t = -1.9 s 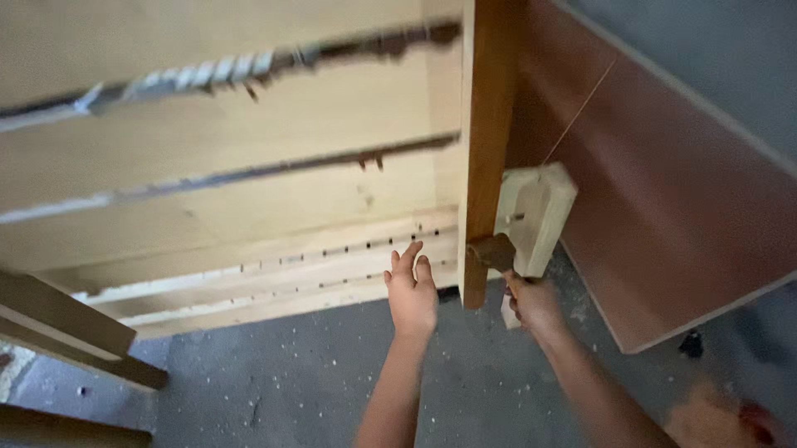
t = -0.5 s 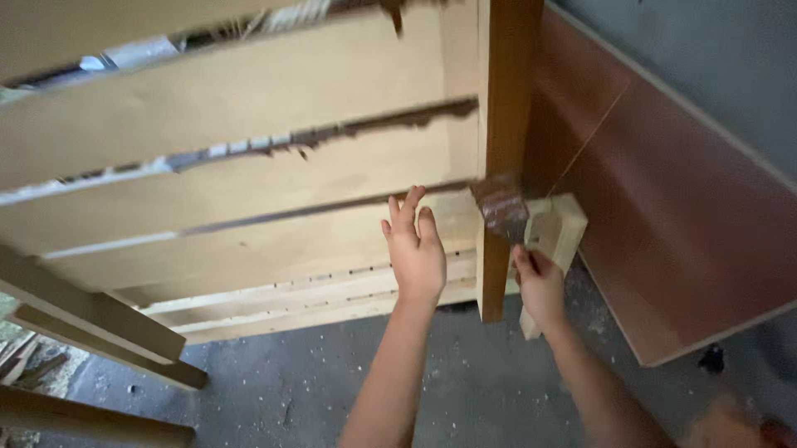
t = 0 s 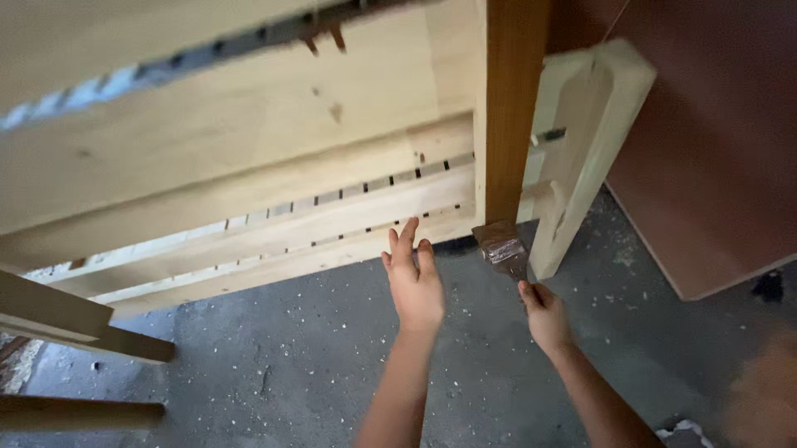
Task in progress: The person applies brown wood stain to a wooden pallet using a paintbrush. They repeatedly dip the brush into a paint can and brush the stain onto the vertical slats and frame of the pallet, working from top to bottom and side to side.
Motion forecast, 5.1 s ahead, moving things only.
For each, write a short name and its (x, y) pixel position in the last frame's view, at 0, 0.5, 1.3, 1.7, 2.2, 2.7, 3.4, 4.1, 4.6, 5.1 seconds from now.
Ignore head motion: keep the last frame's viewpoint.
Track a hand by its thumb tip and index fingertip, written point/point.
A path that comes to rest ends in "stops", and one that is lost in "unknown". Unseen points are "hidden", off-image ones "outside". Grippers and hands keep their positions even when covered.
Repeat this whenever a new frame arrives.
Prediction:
wide paintbrush with yellow and black handle: (512, 266) (519, 289) outside hidden outside (534, 170) (525, 281) outside hidden hidden
left hand: (424, 243)/(415, 220) (427, 261)/(420, 236) outside unknown
right hand: (513, 268)/(519, 296) (516, 290)/(529, 328) outside unknown

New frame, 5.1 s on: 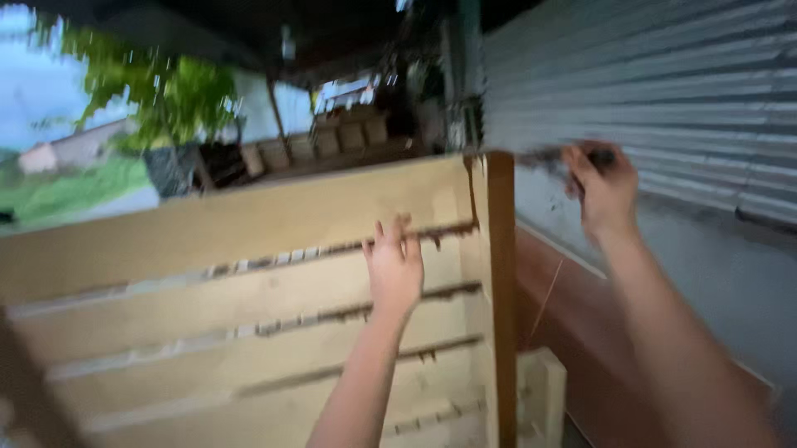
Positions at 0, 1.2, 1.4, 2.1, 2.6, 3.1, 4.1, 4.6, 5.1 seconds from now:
wide paintbrush with yellow and black handle: (554, 156) (560, 139) (577, 120) (609, 203) (581, 197) (583, 169) (583, 171) (562, 189) (590, 182)
left hand: (413, 235)/(408, 219) (402, 217)/(394, 186) (400, 212)/(391, 177) (393, 226)/(394, 194) (407, 222)/(407, 192) (413, 223)/(412, 192) (419, 226)/(416, 194) stops
right hand: (573, 153)/(579, 147) (579, 108)/(584, 121) (599, 78)/(602, 100) (643, 214)/(638, 209) (581, 222)/(589, 220) (594, 181)/(600, 175) (588, 190)/(592, 181) (562, 206)/(563, 192) (594, 196)/(602, 200)

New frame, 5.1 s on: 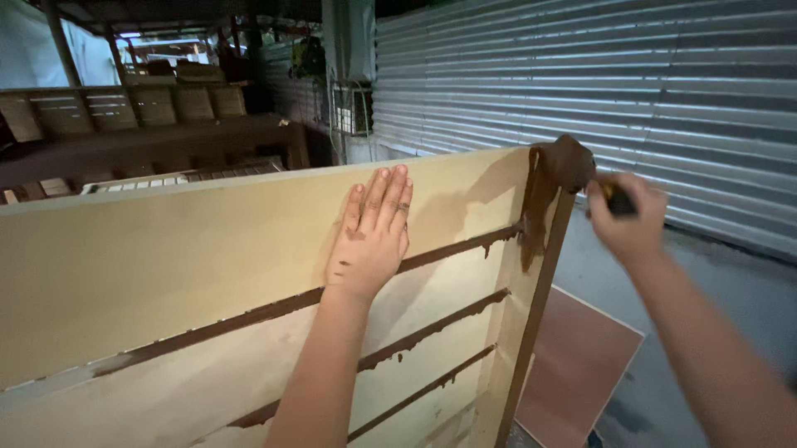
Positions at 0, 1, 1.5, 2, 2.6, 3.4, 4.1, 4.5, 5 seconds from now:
wide paintbrush with yellow and black handle: (584, 175) (563, 199) (553, 200) (540, 307) (507, 420) (545, 310) (593, 188) (535, 343) (569, 209)
left hand: (401, 222)/(404, 177) (410, 225)/(412, 181) (390, 228)/(394, 182) (455, 330)/(452, 283) (448, 393)/(447, 341) (459, 360)/(459, 311) (475, 323)/(474, 272) (472, 331)/(470, 283) (477, 311)/(473, 260)
right hand: (589, 191)/(596, 196) (560, 217)/(563, 199) (548, 238)/(562, 218) (525, 337)/(538, 327) (503, 415)/(510, 416) (536, 330)/(551, 324) (592, 225)/(600, 210) (534, 368)/(544, 350) (562, 245)/(574, 219)

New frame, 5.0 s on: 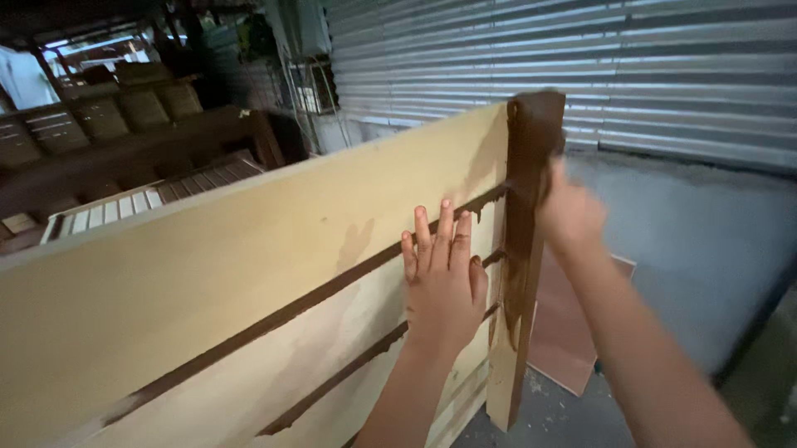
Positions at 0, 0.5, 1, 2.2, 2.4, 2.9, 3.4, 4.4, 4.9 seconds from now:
wide paintbrush with yellow and black handle: (548, 149) (532, 355) (532, 305) (540, 279) (534, 266) (509, 421) (512, 421) (516, 423) (520, 360)
left hand: (474, 265)/(462, 217) (469, 312)/(461, 271) (476, 332)/(466, 291) (472, 352)/(462, 312) (479, 351)/(469, 309) (470, 409)/(462, 372) (477, 415)/(469, 376) (478, 439)/(471, 403) (474, 428)/(469, 392)
right hand: (546, 186)/(554, 158) (546, 370)/(545, 349) (544, 343)/(540, 322) (558, 312)/(561, 298) (551, 293)/(547, 273) (524, 443)/(518, 428) (521, 434)/(519, 423) outside/(512, 428) (532, 382)/(533, 371)

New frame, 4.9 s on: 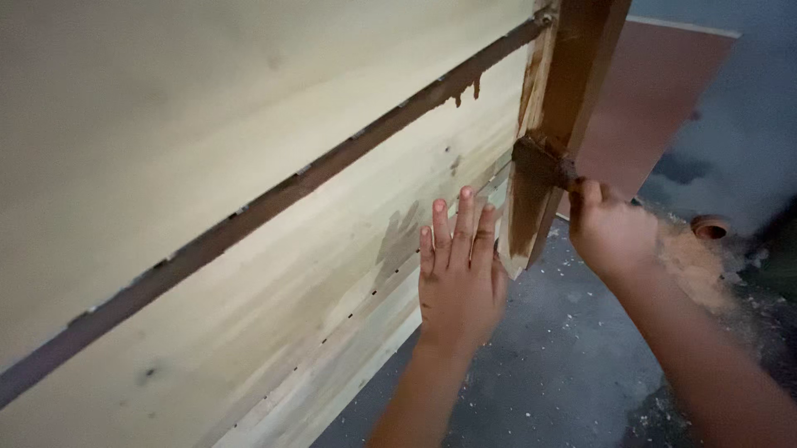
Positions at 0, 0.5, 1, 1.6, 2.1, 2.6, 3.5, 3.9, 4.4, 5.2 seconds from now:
wide paintbrush with yellow and black handle: (558, 172) (533, 268) (524, 248) (526, 261) (542, 269) (555, 239) (563, 210) (534, 291) (536, 262) (528, 214)
left hand: (492, 255)/(486, 206) (471, 291)/(464, 240) (482, 284)/(475, 236) (467, 286)/(458, 245) (478, 295)/(468, 254) (507, 291)/(499, 247) (483, 271)/(475, 225) (480, 296)/(469, 254) (483, 292)/(473, 248) (477, 256)/(466, 207)
right hand: (575, 198)/(576, 185) (545, 287)/(552, 277) (536, 267)/(544, 257) (539, 278)/(548, 268) (558, 288)/(567, 284) (576, 266)/(587, 252) (571, 244)/(593, 237) (556, 306)/(569, 309) (554, 290)/(566, 286) (551, 239)/(546, 230)

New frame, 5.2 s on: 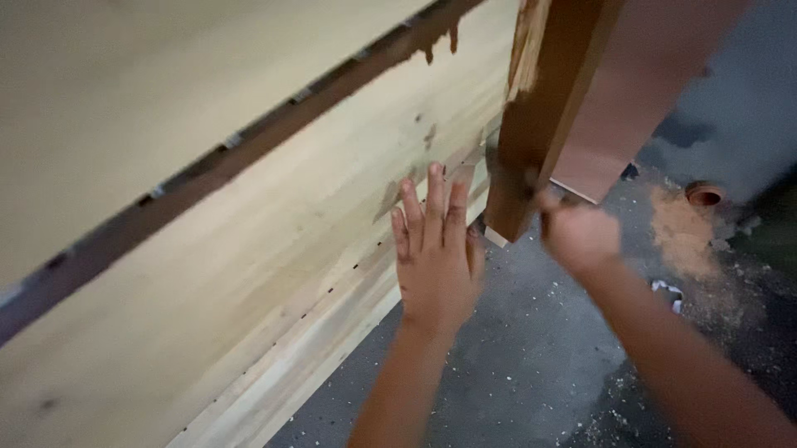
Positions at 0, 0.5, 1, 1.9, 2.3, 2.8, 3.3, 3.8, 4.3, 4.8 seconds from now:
wide paintbrush with yellow and black handle: (528, 182) (540, 148) (564, 149) (566, 134) outside outside (554, 152) (593, 75) outside (558, 163)
left hand: (470, 232)/(459, 177) (484, 221)/(470, 158) (497, 218)/(486, 153) (472, 176)/(450, 97) outside outside (495, 196)/(485, 124) (508, 127)/(492, 18) (488, 132)/(470, 31) (475, 181)/(461, 90)
right hand: (551, 210)/(546, 200) (573, 190)/(563, 171) (598, 191)/(595, 180) (590, 160)/(601, 148) outside outside (570, 190)/(555, 141) (615, 123)/(608, 103) outside (560, 195)/(577, 191)

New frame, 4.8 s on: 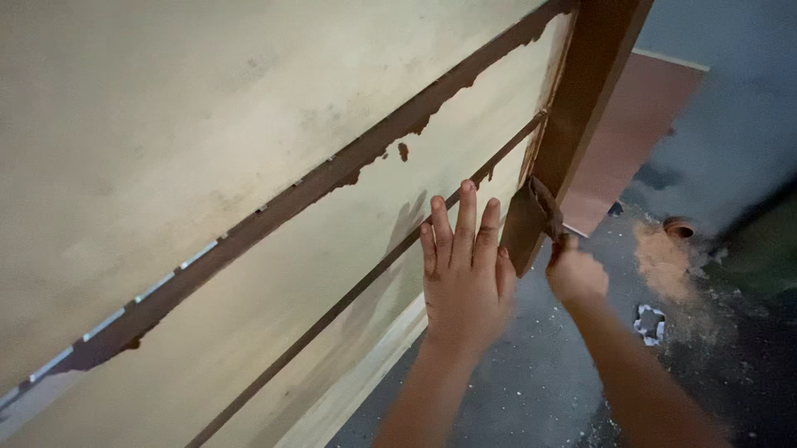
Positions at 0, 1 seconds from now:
wide paintbrush with yellow and black handle: (552, 218) (515, 211)
left hand: (498, 251)/(490, 197) (485, 226)/(482, 170)
right hand: (554, 243)/(567, 239) (508, 234)/(526, 215)

